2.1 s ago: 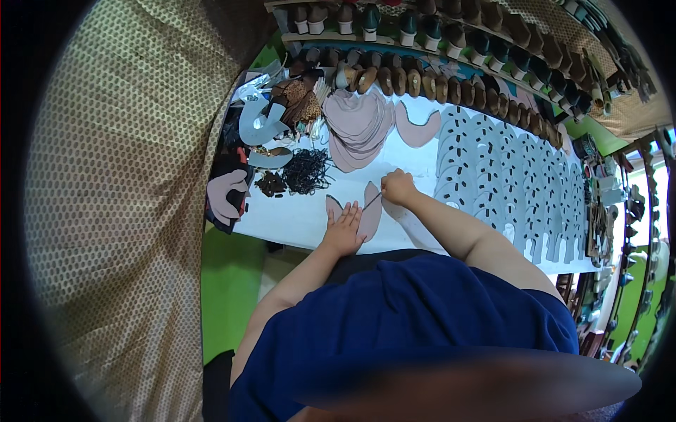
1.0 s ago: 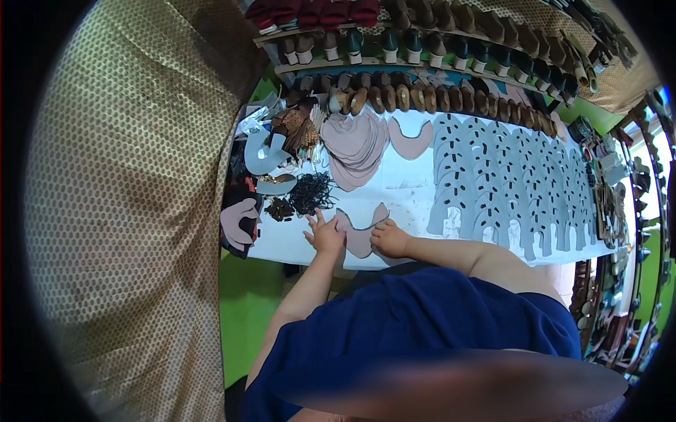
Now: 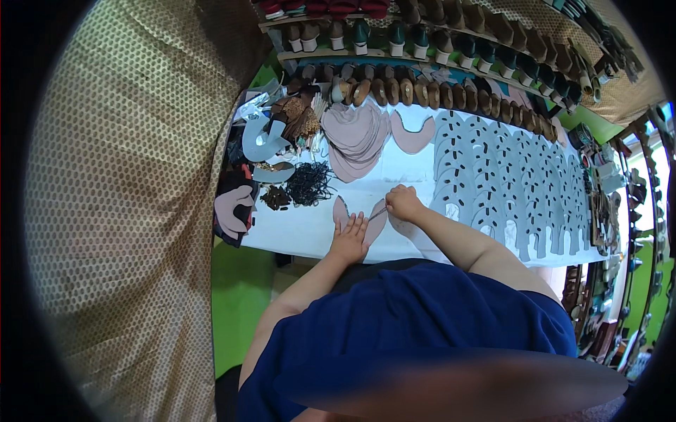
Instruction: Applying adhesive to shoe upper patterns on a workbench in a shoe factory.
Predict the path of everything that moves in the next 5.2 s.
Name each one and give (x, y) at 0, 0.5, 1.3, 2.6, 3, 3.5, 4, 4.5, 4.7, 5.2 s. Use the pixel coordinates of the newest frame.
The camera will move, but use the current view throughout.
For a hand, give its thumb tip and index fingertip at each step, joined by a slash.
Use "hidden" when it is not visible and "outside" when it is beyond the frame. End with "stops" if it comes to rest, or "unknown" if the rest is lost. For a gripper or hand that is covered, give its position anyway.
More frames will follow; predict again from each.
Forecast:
pink U-shaped shoe upper: (365, 234) (368, 233) (369, 234) (371, 230) (366, 235) (359, 237) (358, 233) (382, 197) (410, 182) (438, 110)
left hand: (367, 243)/(365, 219) (375, 244)/(365, 218) (373, 239)/(368, 215) (381, 226)/(380, 202) (368, 230)/(367, 204) (322, 239)/(304, 217) unknown
right hand: (390, 207)/(390, 206) (386, 203)/(386, 200) (380, 200)/(381, 197) (385, 201)/(386, 197) (387, 198)/(390, 193) (381, 235)/(370, 220) (373, 242)/(366, 237) (401, 196)/(393, 185) (422, 178)/(415, 168) (445, 115)/(440, 109)

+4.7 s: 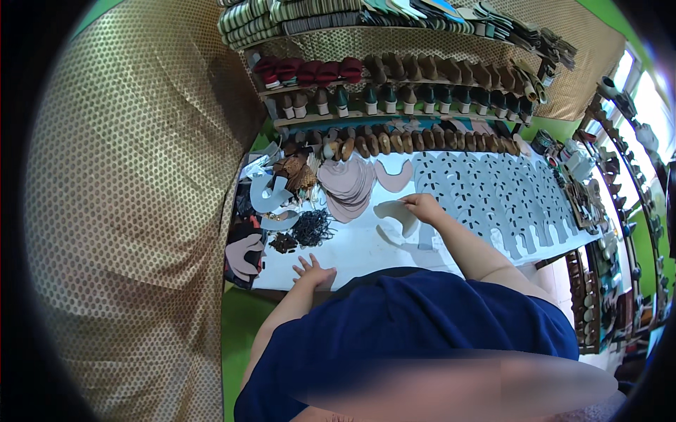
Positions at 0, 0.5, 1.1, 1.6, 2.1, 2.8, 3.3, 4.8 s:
pink U-shaped shoe upper: (398, 210) (411, 151) (392, 181) stops
pink U-shaped shoe upper: hidden hidden hidden hidden (342, 177) (341, 176) (339, 181) (366, 162)
left hand: (337, 271)/(310, 254) (346, 276)/(308, 258) (344, 280)/(307, 260) stops
right hand: (407, 207)/(401, 201) (418, 154)/(413, 150) (396, 198)/(390, 192) (387, 197)/(385, 191) (345, 197)/(340, 192) (344, 184)/(344, 184) (350, 187)/(349, 184) (374, 165)/(367, 164)

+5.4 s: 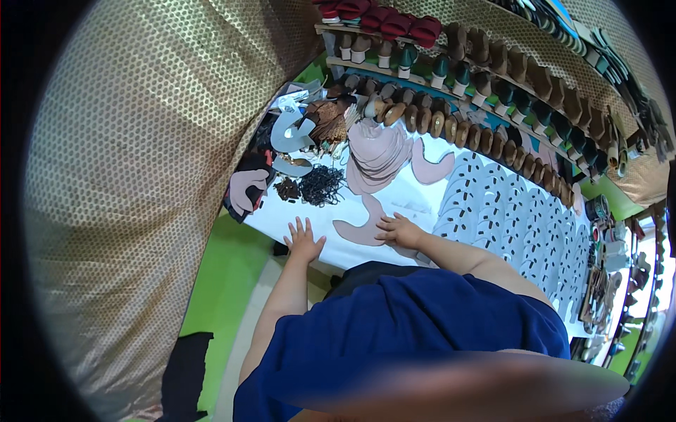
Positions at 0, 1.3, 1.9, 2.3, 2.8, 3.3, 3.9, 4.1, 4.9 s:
thin black strip: hidden (355, 192) (339, 175) (340, 185) (339, 222) (349, 225) (360, 226) (358, 228) (412, 228)
right hand: (388, 243)/(377, 238) (357, 205)/(357, 201) (348, 165)/(351, 163) (350, 171)/(351, 168) (351, 206)/(353, 202) (362, 207)/(364, 202) (355, 213)/(357, 207) (361, 208)/(365, 203) (412, 213)/(415, 212)

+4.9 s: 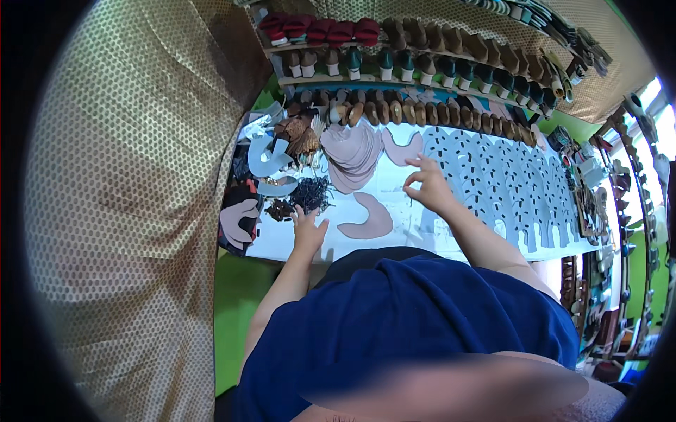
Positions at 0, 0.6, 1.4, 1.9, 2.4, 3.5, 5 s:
thin black strip: (411, 203) (380, 218) (378, 218) (364, 223) (372, 220) (373, 220) (372, 231)
left hand: (328, 222)/(319, 209) (342, 252)/(343, 234) (342, 250)/(342, 230) (339, 249)/(337, 227) (350, 249)/(344, 226) stops
right hand: (407, 190)/(409, 187) (350, 229)/(351, 227) (345, 229)/(345, 227) (381, 211)/(379, 205) (400, 218)/(398, 215) (399, 221)/(398, 218) (401, 234)/(401, 233)

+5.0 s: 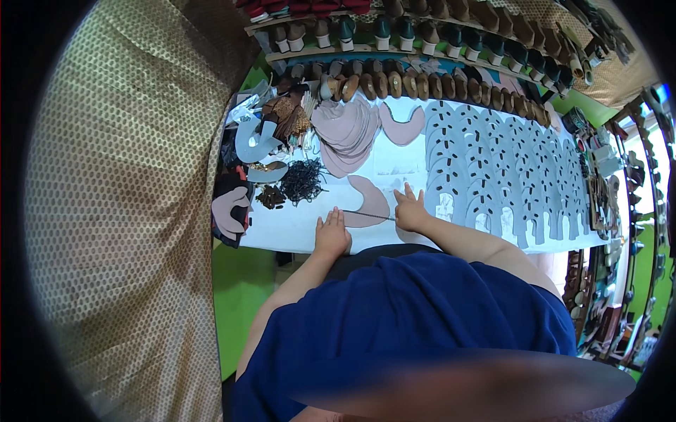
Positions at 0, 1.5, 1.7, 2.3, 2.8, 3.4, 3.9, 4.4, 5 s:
pink U-shaped shoe upper: (374, 210) (374, 210) (374, 210) (370, 214) (361, 225) (365, 229) (366, 229) (365, 229) (358, 230)
thin black strip: (369, 215) (364, 206) (364, 207) (362, 208) (357, 217) (363, 217) (363, 213) (364, 213) (355, 219)
left hand: (344, 230)/(339, 211) (357, 233)/(358, 211) (358, 233)/(360, 211) (350, 236)/(351, 221) (343, 227)/(341, 226) (361, 243)/(360, 218) (361, 242)/(358, 216) (360, 239)/(357, 214) (338, 226)/(329, 223)
right hand: (400, 218)/(400, 217) (382, 181)/(381, 175) (381, 180)/(379, 175) (389, 221)/(388, 218) (378, 233)/(376, 229) (391, 204)/(387, 201) (382, 192)/(382, 191) (383, 190)/(381, 186) (378, 228)/(376, 224)

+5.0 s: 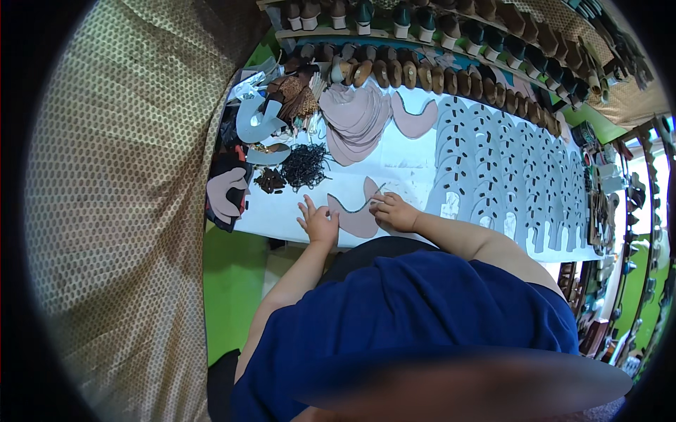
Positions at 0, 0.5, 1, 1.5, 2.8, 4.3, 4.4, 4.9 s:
pink U-shaped shoe upper: (360, 223) (358, 222) (359, 222) (359, 224) (362, 214) (350, 225) (350, 225) (346, 220)
left hand: (338, 216)/(329, 212) (348, 217)/(340, 191) (361, 239)/(357, 208) (359, 236)/(359, 208) (364, 221)/(369, 200) (306, 227)/(287, 203) (306, 227)/(286, 202) (310, 232)/(291, 200)
right hand: (380, 221)/(378, 217) (379, 207)/(376, 201) (389, 203)/(387, 199) (379, 188)/(373, 181) (373, 189)/(367, 179) (380, 202)/(374, 186) (376, 210)/(368, 193) (361, 235)/(351, 229)

